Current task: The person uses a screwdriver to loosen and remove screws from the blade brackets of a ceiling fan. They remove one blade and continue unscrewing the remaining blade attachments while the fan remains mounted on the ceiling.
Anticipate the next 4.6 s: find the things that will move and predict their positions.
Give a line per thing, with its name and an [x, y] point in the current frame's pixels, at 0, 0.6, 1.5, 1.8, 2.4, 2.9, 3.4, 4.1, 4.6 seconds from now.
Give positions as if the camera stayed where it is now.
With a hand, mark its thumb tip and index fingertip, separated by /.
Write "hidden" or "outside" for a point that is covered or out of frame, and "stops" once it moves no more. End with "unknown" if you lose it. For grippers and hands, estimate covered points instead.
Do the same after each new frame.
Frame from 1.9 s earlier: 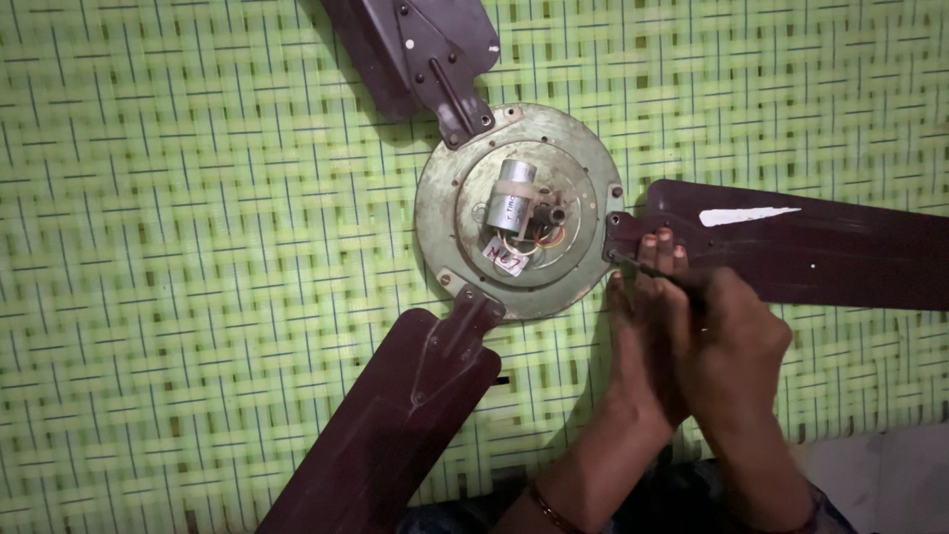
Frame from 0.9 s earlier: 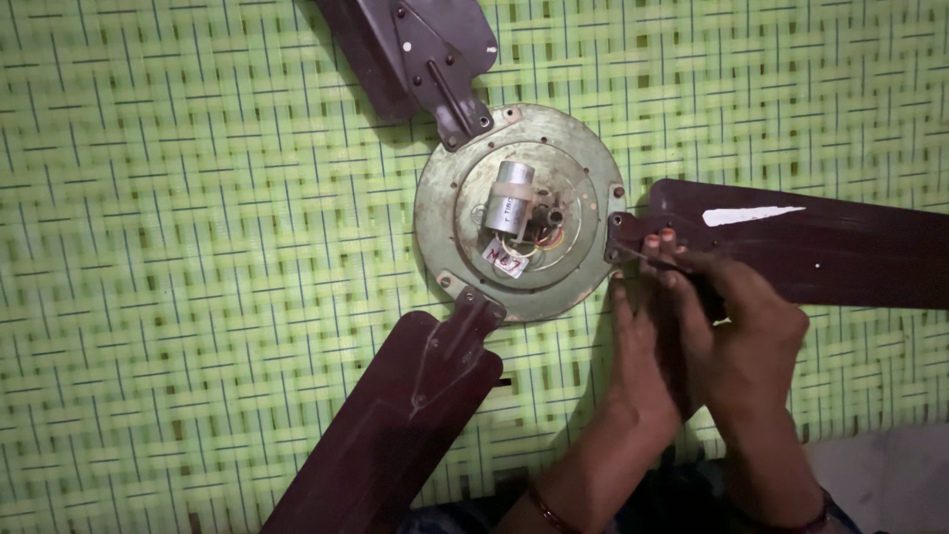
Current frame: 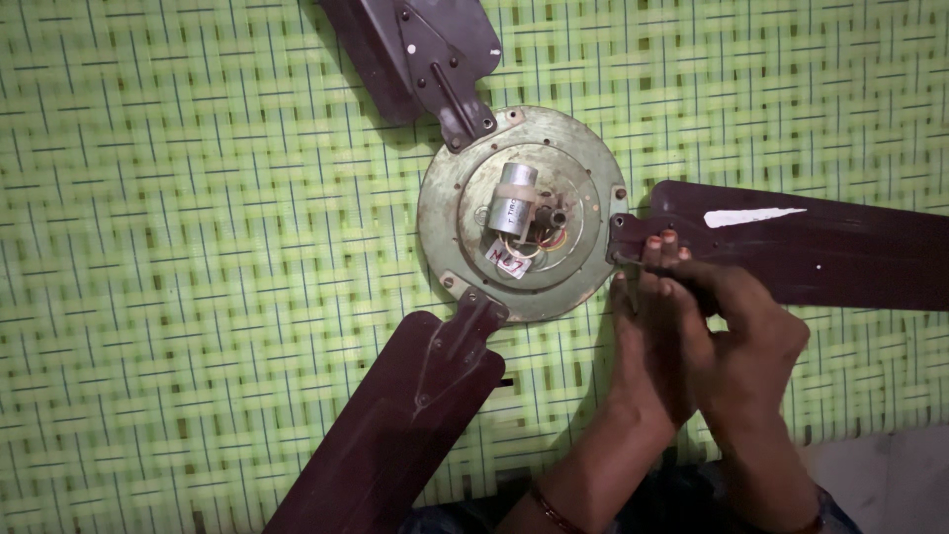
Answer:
left hand: [713, 335]/[683, 254] [716, 320]/[687, 249] [712, 320]/[685, 252] [710, 318]/[681, 248] [716, 322]/[684, 251] [714, 323]/[682, 248] [695, 310]/[675, 251] [700, 311]/[675, 245] [706, 315]/[671, 246]
right hand: [671, 284]/[678, 262] [670, 275]/[675, 242] [655, 279]/[658, 259] [645, 284]/[660, 275] [673, 268]/[679, 244] [674, 271]/[679, 260] [662, 270]/[663, 254] [646, 270]/[657, 265] [648, 270]/[661, 264]

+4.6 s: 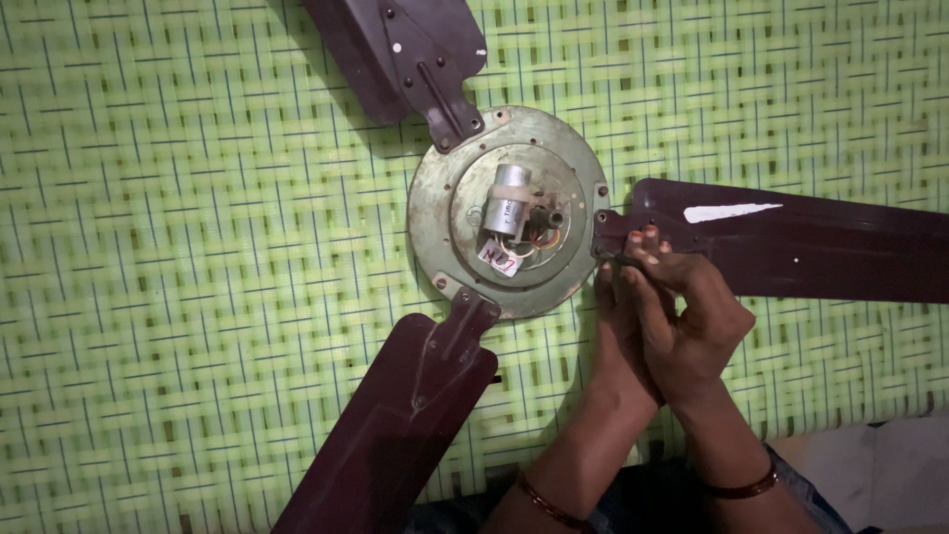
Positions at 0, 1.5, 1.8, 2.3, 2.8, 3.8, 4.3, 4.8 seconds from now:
right hand: [636, 267]/[648, 261] [650, 265]/[647, 242] [642, 267]/[647, 244] [633, 275]/[642, 261] [657, 268]/[663, 259] [663, 275]/[655, 239] [647, 269]/[649, 244] [643, 265]/[651, 243]

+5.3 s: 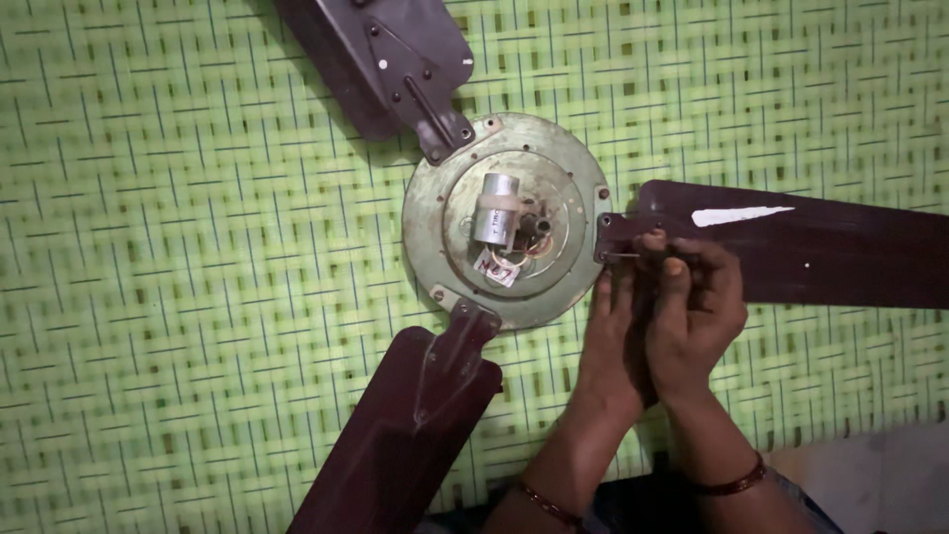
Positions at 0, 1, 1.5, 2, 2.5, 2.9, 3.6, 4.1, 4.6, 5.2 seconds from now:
black-handled screwdriver: [664, 258] [667, 256] [661, 263] [661, 262] [659, 265] [660, 264] [650, 275] [644, 278] [666, 269] [708, 297]
left hand: [689, 326]/[671, 247] [687, 319]/[669, 248] [694, 324]/[662, 246] [691, 323]/[665, 248] [688, 317]/[665, 247] [690, 323]/[668, 248] [685, 314]/[663, 245] [672, 314]/[658, 249] [691, 327]/[661, 249] [660, 329]/[661, 282]
right hand: [675, 259]/[679, 244] [671, 256]/[681, 255] [660, 264]/[666, 239] [658, 263]/[656, 248] [659, 263]/[658, 253] [658, 263]/[653, 253] [635, 263]/[642, 252] [626, 265]/[632, 254] [660, 269]/[661, 255] [741, 260]/[722, 253]

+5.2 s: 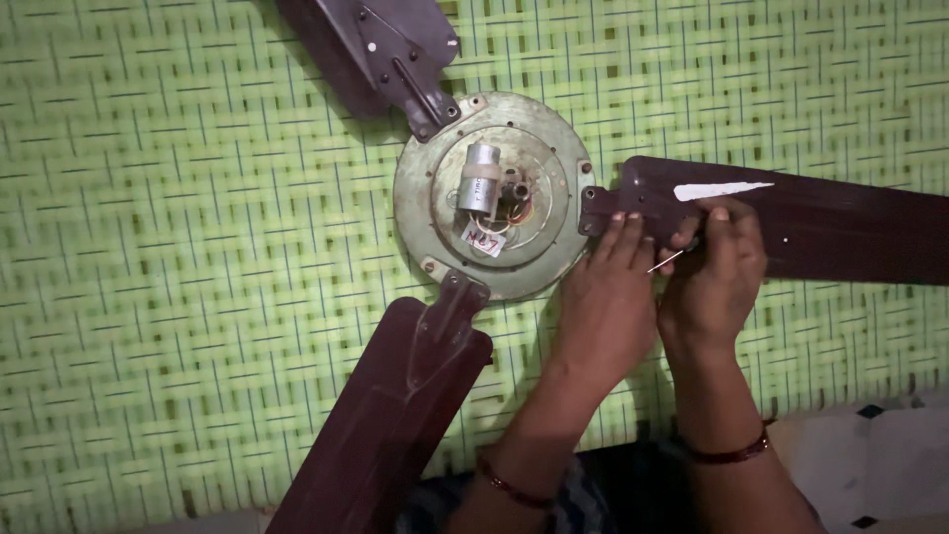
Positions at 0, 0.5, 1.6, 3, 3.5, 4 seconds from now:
three-blade ceiling fan with maroon blades: [494, 197] [494, 197] [533, 186] [537, 191] [526, 194] [520, 186]
black-handled screwdriver: [688, 249] [611, 264] [576, 285] [625, 287] [652, 259] [639, 272]
left hand: [643, 284]/[643, 238] [476, 213]/[465, 201] [458, 242]/[423, 200] [463, 242]/[417, 184] [449, 224]/[425, 195] [516, 242]/[483, 211]
right hand: [720, 211]/[702, 205] [611, 239]/[596, 237] [552, 292]/[553, 275] [593, 282]/[605, 274] [664, 249]/[658, 251] [645, 265]/[642, 265]

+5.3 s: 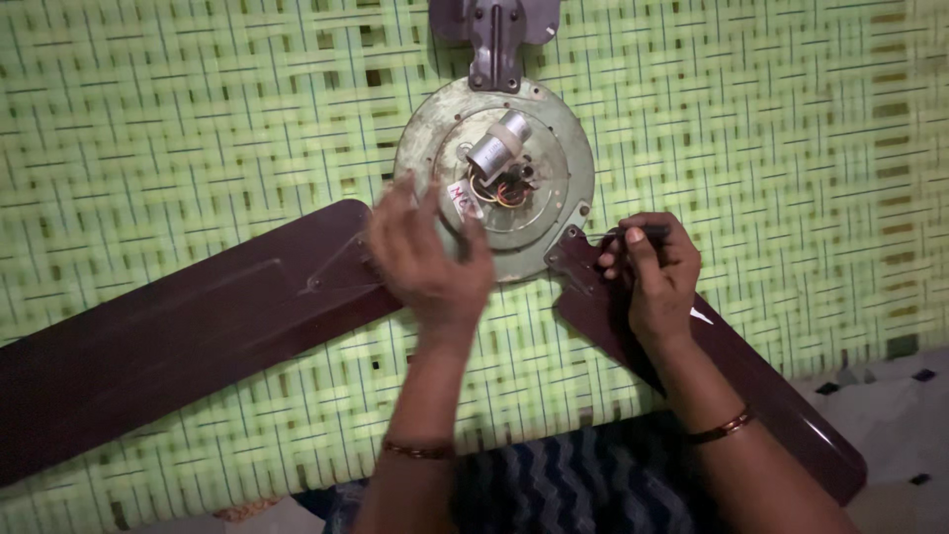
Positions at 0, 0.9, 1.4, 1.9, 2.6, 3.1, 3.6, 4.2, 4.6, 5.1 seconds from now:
three-blade ceiling fan with maroon blades: [494, 179] [487, 168] [493, 166] [495, 124] [482, 28] [464, 72] [483, 86] [470, 28] [460, 31] [450, 34]
black-handled screwdriver: [630, 233] [604, 233] [608, 236] [611, 247] [619, 243] [595, 254] [483, 345] [570, 305] [612, 299] [599, 312]
left hand: [460, 208]/[427, 183] [435, 269]/[389, 209] [446, 271]/[396, 206] [468, 234]/[409, 185] [487, 69]/[423, 54] [494, 27]/[423, 29] [498, 28]/[431, 29] [526, 55]/[496, 80] unknown
right hand: [634, 230]/[627, 226] [602, 236]/[605, 227] [611, 230]/[610, 231] [608, 231]/[606, 237] [621, 231]/[602, 242] [572, 254]/[568, 252] [467, 366]/[478, 329] [552, 311]/[596, 240] [622, 296]/[639, 242] [590, 310]/[609, 268]

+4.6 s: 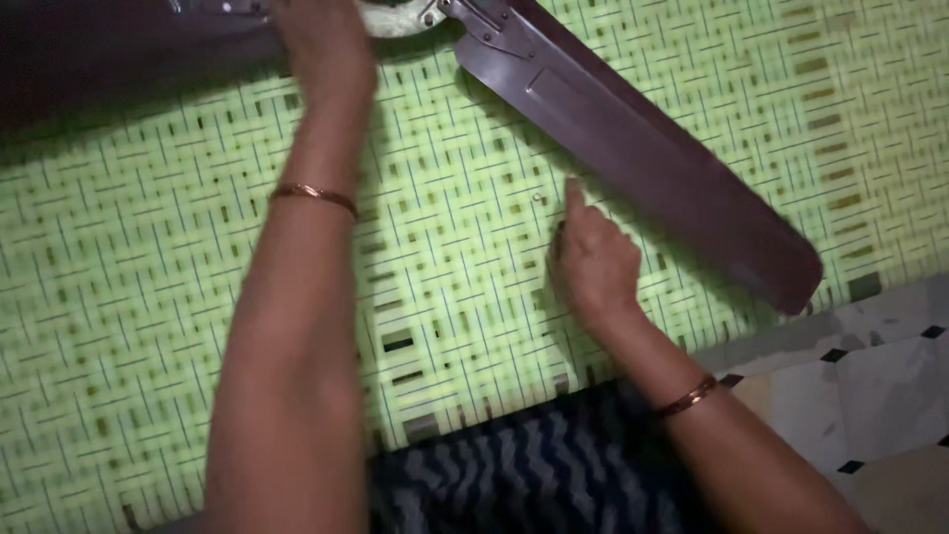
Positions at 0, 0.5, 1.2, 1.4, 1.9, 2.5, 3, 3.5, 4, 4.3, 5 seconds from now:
three-blade ceiling fan with maroon blades: [400, 8] [394, 15] [398, 185] [408, 225] [391, 182] [391, 182] [379, 181] [385, 182] [384, 183] [385, 177] [382, 175]
black-handled screwdriver: [562, 233] [544, 240] [547, 212] [554, 202] [535, 159] [532, 153] [531, 155] [523, 153] [523, 160] [507, 161] [500, 155]
right hand: [571, 230]/[578, 175] [538, 241]/[547, 196] [553, 196]/[551, 207] [562, 176]/[553, 187] [536, 130]/[535, 144] [521, 145]/[520, 151] [543, 127]/[519, 152] [524, 137]/[516, 155] [515, 157]/[513, 156] [489, 165]/[500, 154] [486, 160]/[488, 151]

